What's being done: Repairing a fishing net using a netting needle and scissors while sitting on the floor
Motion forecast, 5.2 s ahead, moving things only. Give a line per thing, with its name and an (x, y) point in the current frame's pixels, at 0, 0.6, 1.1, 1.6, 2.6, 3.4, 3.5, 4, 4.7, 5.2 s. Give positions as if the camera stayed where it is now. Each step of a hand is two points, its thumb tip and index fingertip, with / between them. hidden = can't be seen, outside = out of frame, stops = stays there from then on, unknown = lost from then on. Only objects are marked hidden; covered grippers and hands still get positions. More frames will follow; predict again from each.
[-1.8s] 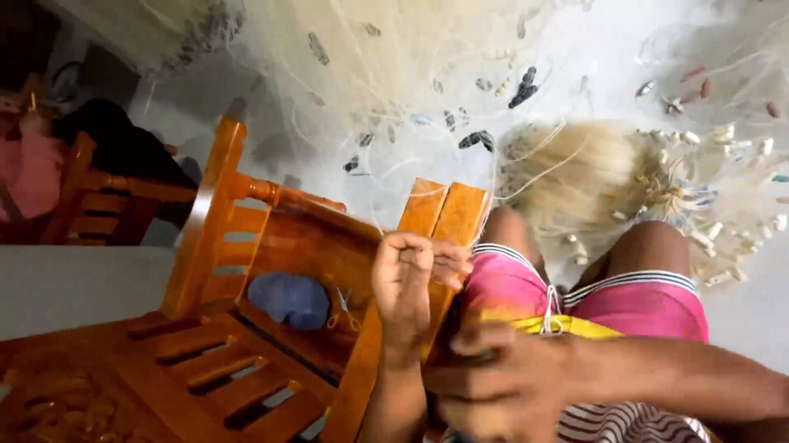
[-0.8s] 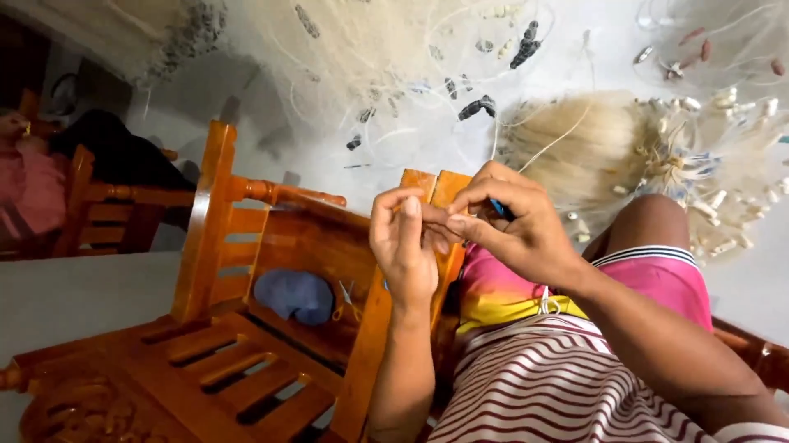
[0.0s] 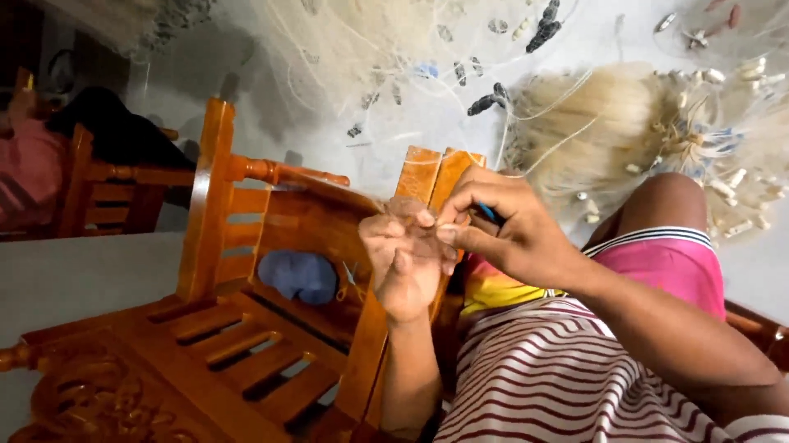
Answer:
blue netting needle: (487, 214) (480, 210) (483, 217) (454, 189) (501, 369) (465, 328) (451, 312) (389, 244) (449, 415) (413, 252)
translucent fishing net: (364, 52) (348, 69) (338, 73) (329, 73) (353, 98) (351, 91) (349, 94) (342, 88) (356, 63) (346, 68)
white net edge cord: (503, 141) (425, 228) (436, 234) (427, 237) (441, 246) (434, 237) (344, 235) (339, 228) (445, 231) (337, 226)
left hand: (399, 252)/(393, 231) (422, 244)/(383, 234) (411, 260)/(375, 238) (400, 257)/(374, 239) (421, 288)/(395, 276) (392, 277)/(384, 268) (386, 266)/(385, 265) (368, 260)/(384, 259) (387, 257)/(403, 257) (382, 256)/(393, 252)
right hand: (439, 235)/(445, 230) (430, 245)/(442, 244) (456, 244)/(447, 209) (407, 219)/(391, 225) (464, 357)/(432, 327) (449, 377)/(427, 306) (448, 297)/(421, 256) (396, 233)/(398, 220) (468, 413)/(467, 413) (429, 264)/(399, 243)

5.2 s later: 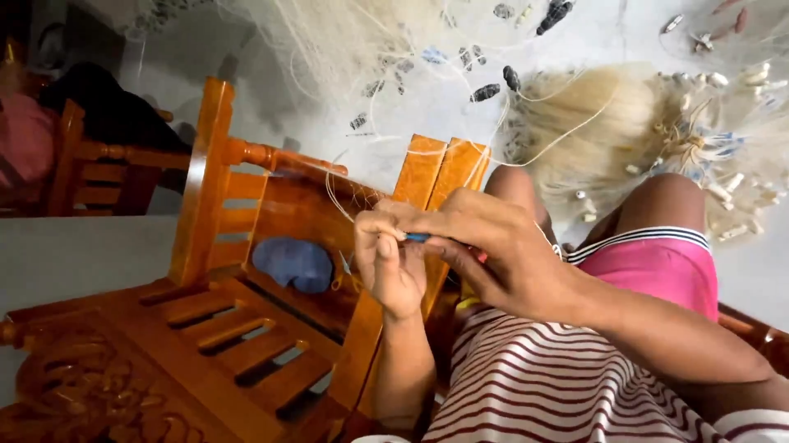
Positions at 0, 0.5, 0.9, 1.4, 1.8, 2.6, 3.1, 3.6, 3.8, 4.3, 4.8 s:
blue netting needle: (422, 237) (422, 230) (435, 218) (477, 217) (466, 229) (475, 295) (425, 243) (419, 224) (411, 228) (392, 236) (384, 233)
translucent fishing net: (357, 43) (358, 45) (366, 40) (362, 48) (362, 55) (360, 63) (373, 51) (359, 43) (347, 47) (323, 62) (323, 80)
white net edge cord: (343, 209) (343, 202) (354, 197) (452, 214) (474, 189) (444, 208) (449, 206) (434, 197) (424, 202) (426, 206) (406, 244)
left hand: (389, 241)/(399, 238) (394, 228)/(404, 225) (399, 216)/(407, 220) (399, 229)/(411, 234) (401, 230)/(406, 240) (383, 230)/(395, 242) (419, 244)/(395, 227) (391, 227)/(372, 224) (379, 229)/(360, 226) (360, 245)/(343, 248) (364, 272)/(350, 273)
right hand: (437, 250)/(408, 228) (438, 240)/(413, 218) (440, 224)/(426, 206) (495, 252)/(491, 250) (473, 242)/(463, 206) (465, 301)/(432, 282) (438, 255)/(446, 255) (431, 231)/(435, 215) (441, 225)/(450, 224) (468, 226)/(468, 222) (447, 222)/(420, 206)

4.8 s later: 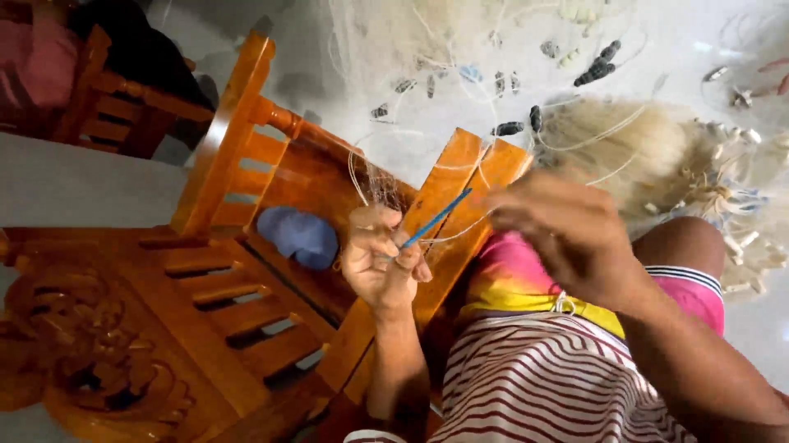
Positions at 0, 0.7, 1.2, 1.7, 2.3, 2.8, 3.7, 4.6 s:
blue netting needle: (435, 219) (429, 251) (432, 243) (437, 238) (461, 210) (436, 226) (428, 223) (441, 203)
translucent fishing net: (413, 52) (416, 64) (443, 59) (455, 63) (453, 66) (438, 68) (423, 63) (428, 62)
white net edge cord: (459, 234) (430, 246) (427, 238) (440, 236) (441, 234) (444, 240) (451, 237) (465, 228)
left hand: (409, 254)/(392, 252) (430, 274)/(415, 269) (430, 264)/(416, 260) (433, 255)/(419, 249) (440, 249)/(424, 244) (424, 249)/(404, 244) (426, 241)/(409, 236) (407, 233)/(389, 227)
right hand: (506, 220)/(484, 198) (457, 250)/(430, 232) (455, 242)/(431, 223) (458, 245)/(448, 231) (476, 242)/(444, 216) (461, 232)/(459, 220) (459, 222)/(441, 211) (553, 173)/(563, 167)

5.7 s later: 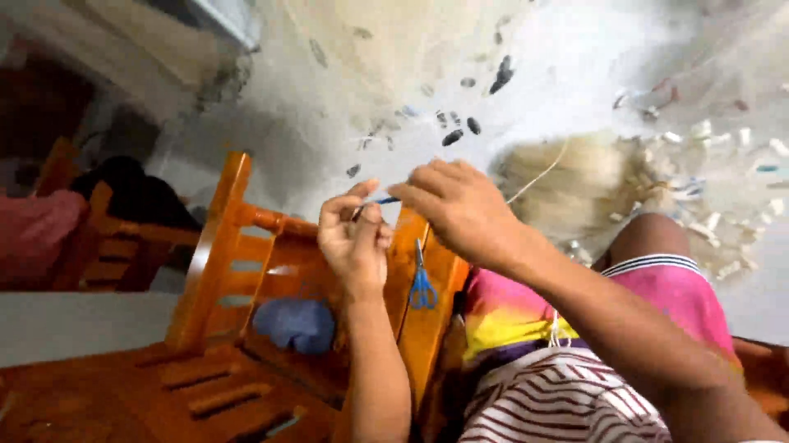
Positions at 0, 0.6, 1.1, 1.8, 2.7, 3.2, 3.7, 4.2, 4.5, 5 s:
blue netting needle: (387, 201) (496, 196) (528, 212) (540, 220) (521, 194) (537, 153) (514, 167) (531, 176) (565, 151) (526, 201)
translucent fishing net: (394, 68) (408, 68) (419, 93) (449, 80) (327, 71) (317, 84) (326, 83) (319, 108) (341, 113) (392, 67)
white net edge cord: (524, 187) (447, 233) (462, 245) (465, 253) (465, 166) (420, 241) (390, 262) (397, 244) (408, 236) (443, 237)
left hand: (372, 202)/(356, 204) (420, 215)/(398, 193) (433, 228)/(423, 202) (432, 223)/(440, 203) (353, 172)/(420, 160) (294, 285)/(291, 269) (255, 290)/(261, 273) (240, 313)/(226, 289) (240, 308)/(234, 291) (349, 255)/(313, 261)
right hand: (412, 196)/(406, 189) (474, 202)/(472, 194) (504, 221)/(501, 213) (517, 229)/(512, 225) (506, 207)/(497, 202) (519, 163)/(515, 156) (495, 180)/(492, 173) (511, 177)/(513, 173) (546, 153)/(544, 153) (503, 212)/(508, 200)

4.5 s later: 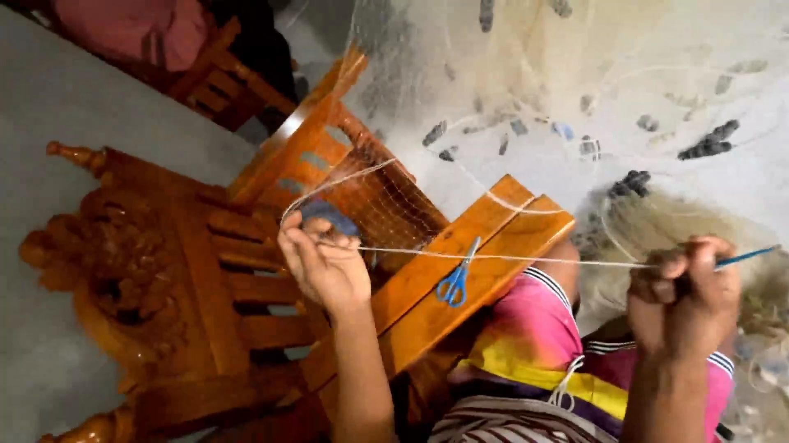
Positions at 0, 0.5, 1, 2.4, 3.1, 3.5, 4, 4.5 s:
blue netting needle: (737, 258) (644, 284) (664, 288) (697, 293) (706, 300) (700, 300) (708, 293) (720, 299)
translucent fishing net: (493, 86) (581, 58) (625, 59) (626, 79) (651, 85) (642, 79) (686, 57) (654, 66)
white net edge cord: (493, 257) (524, 271) (547, 298) (600, 327) (604, 340) (606, 335) (505, 266) (635, 325)
left hand: (292, 238)/(293, 218) (418, 238)/(378, 223) (559, 245)/(557, 230) (546, 236)/(567, 235) (539, 255)/(551, 256) (542, 222)/(561, 221) (562, 215)/(606, 222) (572, 228)/(621, 231)
right hand: (708, 248)/(707, 247) (608, 282)/(623, 272) (626, 289)/(630, 276) (666, 301)/(664, 291) (672, 303)/(669, 294) (666, 303)/(664, 294) (675, 296)/(672, 287) (688, 304)/(689, 295)

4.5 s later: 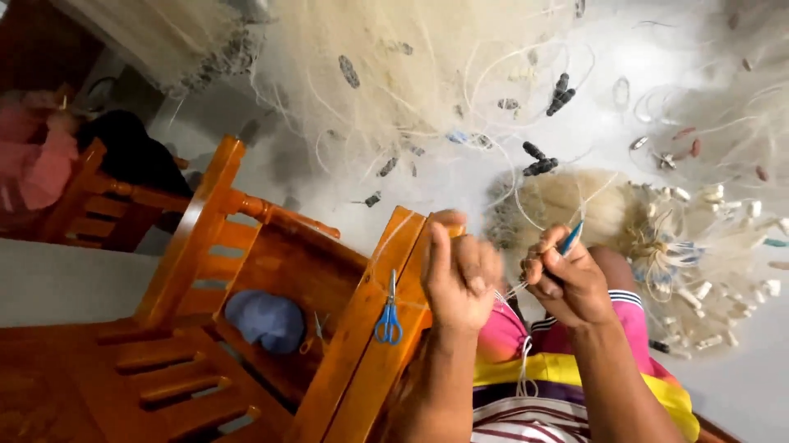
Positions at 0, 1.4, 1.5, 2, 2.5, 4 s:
blue netting needle: (570, 240) (544, 257) (549, 258) (538, 271) (537, 265) (511, 303)
translucent fishing net: (407, 86) (384, 104) (382, 101) (372, 97) (376, 99) (364, 37)
white net edge cord: (512, 292) (482, 320) (479, 324) (456, 330) (454, 321) (431, 285)
left hand: (423, 232)/(459, 220) (397, 306)/(395, 291) (395, 305)/(395, 289) (420, 316)/(381, 277) (432, 304)/(380, 271) (417, 330)/(383, 312)
right hand: (551, 254)/(549, 246) (527, 277)/(524, 271) (528, 278)/(527, 273) (517, 291)/(515, 286) (521, 287)/(516, 282) (519, 318)/(510, 298)

